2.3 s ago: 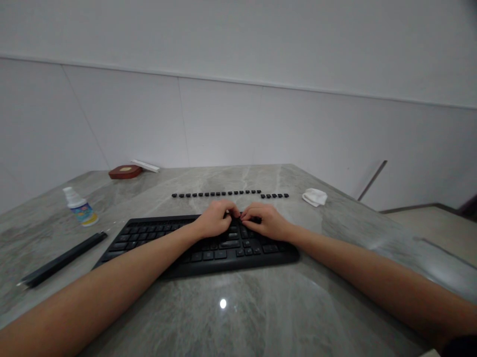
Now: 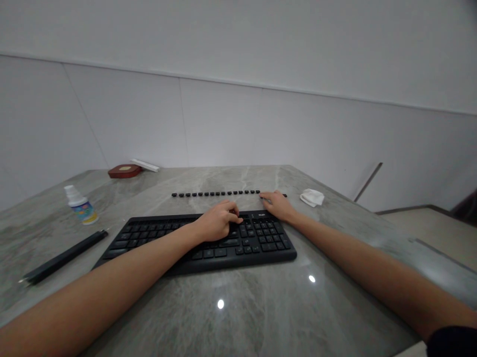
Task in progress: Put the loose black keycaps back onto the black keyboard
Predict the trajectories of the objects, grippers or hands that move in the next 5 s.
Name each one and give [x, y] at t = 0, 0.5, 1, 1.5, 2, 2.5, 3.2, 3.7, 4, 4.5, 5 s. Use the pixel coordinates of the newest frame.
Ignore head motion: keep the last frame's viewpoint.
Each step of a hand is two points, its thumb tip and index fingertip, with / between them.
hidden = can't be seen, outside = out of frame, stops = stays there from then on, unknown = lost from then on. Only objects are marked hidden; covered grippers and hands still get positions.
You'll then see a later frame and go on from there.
black keycap: [262, 197] [259, 202] [261, 203] [248, 215] [247, 219] [247, 220] [248, 218] stops
left hand: [228, 220]/[243, 224] [224, 219]/[240, 221] [226, 219]/[240, 222] [224, 220]/[238, 224] [225, 220]/[239, 222] [225, 219]/[241, 222] [226, 220]/[245, 222] [228, 222]/[252, 221] [228, 222]/[253, 227] [224, 219]/[243, 215] [226, 219]/[243, 218]
right hand: [264, 201]/[257, 197] [259, 203]/[257, 202] [262, 204]/[259, 204] [251, 215]/[250, 214] [251, 222]/[248, 220] [249, 222]/[248, 224] [250, 221]/[251, 227] [250, 223]/[252, 231] [251, 225]/[252, 232] [249, 222]/[251, 227] [250, 218]/[249, 216]

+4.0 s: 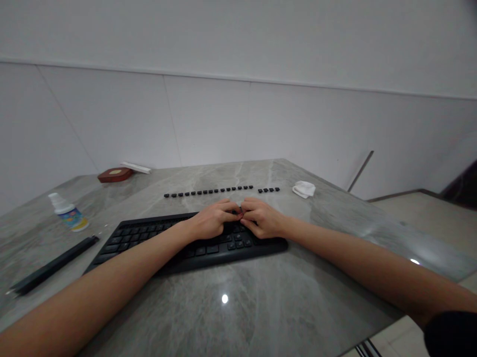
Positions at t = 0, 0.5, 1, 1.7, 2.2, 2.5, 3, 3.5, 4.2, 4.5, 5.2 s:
left hand: [221, 220]/[245, 223] [217, 217]/[235, 212] [218, 217]/[235, 214] [218, 217]/[236, 216] [218, 217]/[236, 216] [219, 217]/[236, 216] [219, 217]/[235, 217] [223, 219]/[239, 221] stops
right hand: [243, 221]/[244, 227] [241, 218]/[243, 222] [242, 214]/[241, 212] [240, 217]/[238, 216] [240, 217]/[238, 219] [240, 217]/[240, 219] [240, 217]/[244, 220] [241, 218]/[244, 224] [267, 191]/[259, 184] [263, 196]/[255, 192] [269, 194]/[261, 186]

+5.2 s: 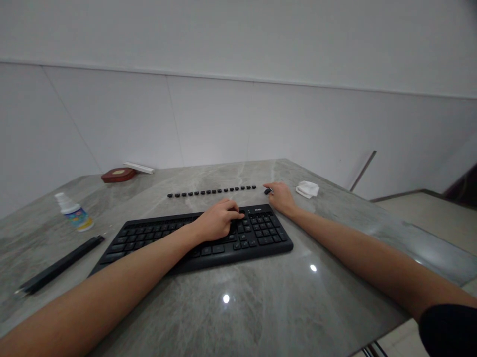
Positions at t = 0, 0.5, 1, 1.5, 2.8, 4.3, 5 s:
black keycap: [267, 191] [262, 195] [254, 208] [254, 208] [250, 212] [253, 214] [255, 213]
right hand: [273, 194]/[264, 186] [266, 196]/[260, 195] [257, 207]/[255, 207] [258, 213]/[254, 206] [255, 216]/[250, 219] [256, 218]/[255, 224] [255, 217]/[255, 224]

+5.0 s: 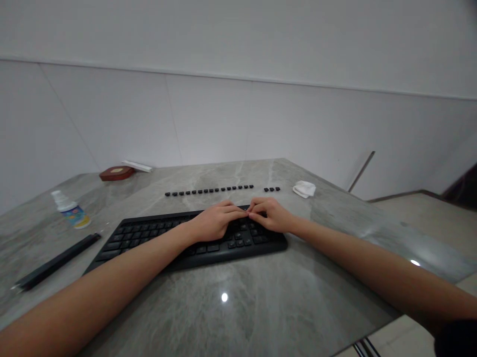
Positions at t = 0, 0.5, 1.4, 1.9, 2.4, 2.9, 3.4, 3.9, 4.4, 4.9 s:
black keycap: [266, 189] [266, 189] [266, 189] [266, 189] [266, 190] [266, 190] [267, 193] [264, 197] [258, 208] [252, 211]
left hand: [227, 221]/[249, 217] [226, 219]/[244, 219] [229, 220]/[252, 206] [230, 222]/[256, 215] [229, 223]/[250, 217] [229, 221]/[247, 214] stops
right hand: [251, 216]/[251, 223] [250, 213]/[249, 214] [249, 216]/[251, 223] [250, 220]/[248, 221] [263, 195]/[260, 198] [269, 197]/[262, 187] [269, 197]/[262, 191] [265, 199]/[261, 196] [260, 211]/[259, 213] [255, 214]/[254, 215]

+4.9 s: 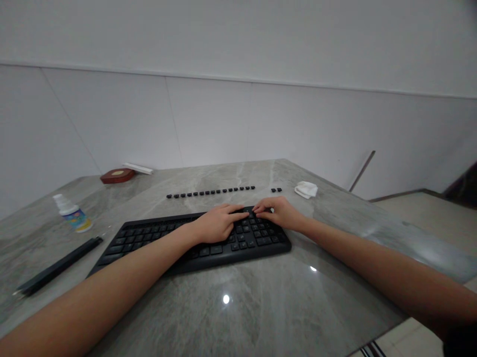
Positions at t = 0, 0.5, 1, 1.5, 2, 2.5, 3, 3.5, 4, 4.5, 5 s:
left hand: [231, 222]/[249, 215] [230, 222]/[248, 215] [231, 223]/[248, 215] [231, 222]/[249, 215] [231, 224]/[251, 219] [231, 224]/[251, 218] [232, 223]/[252, 218] [231, 223]/[251, 219] [231, 223]/[251, 219] [232, 224]/[252, 220] [227, 229]/[261, 225]
right hand: [257, 215]/[256, 217] [258, 215]/[257, 218] [259, 215]/[255, 217] [259, 216]/[255, 220] [259, 218]/[258, 225] [255, 215]/[260, 222] [256, 217]/[261, 225] [261, 209]/[260, 215] [275, 196]/[269, 193] [278, 195]/[272, 186] [274, 196]/[269, 193]

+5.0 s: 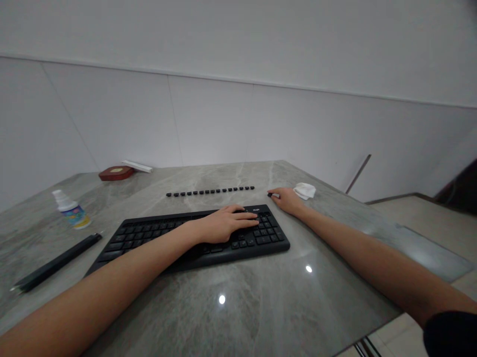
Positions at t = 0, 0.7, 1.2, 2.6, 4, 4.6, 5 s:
black keycap: [270, 194] [263, 208] [262, 211] [263, 213] [262, 213] [262, 214] hidden
right hand: [273, 197]/[268, 193] [265, 211]/[267, 212] [266, 215]/[265, 219] [268, 218]/[268, 225] [263, 218]/[265, 222] [263, 216]/[268, 221] [279, 196]/[275, 193]

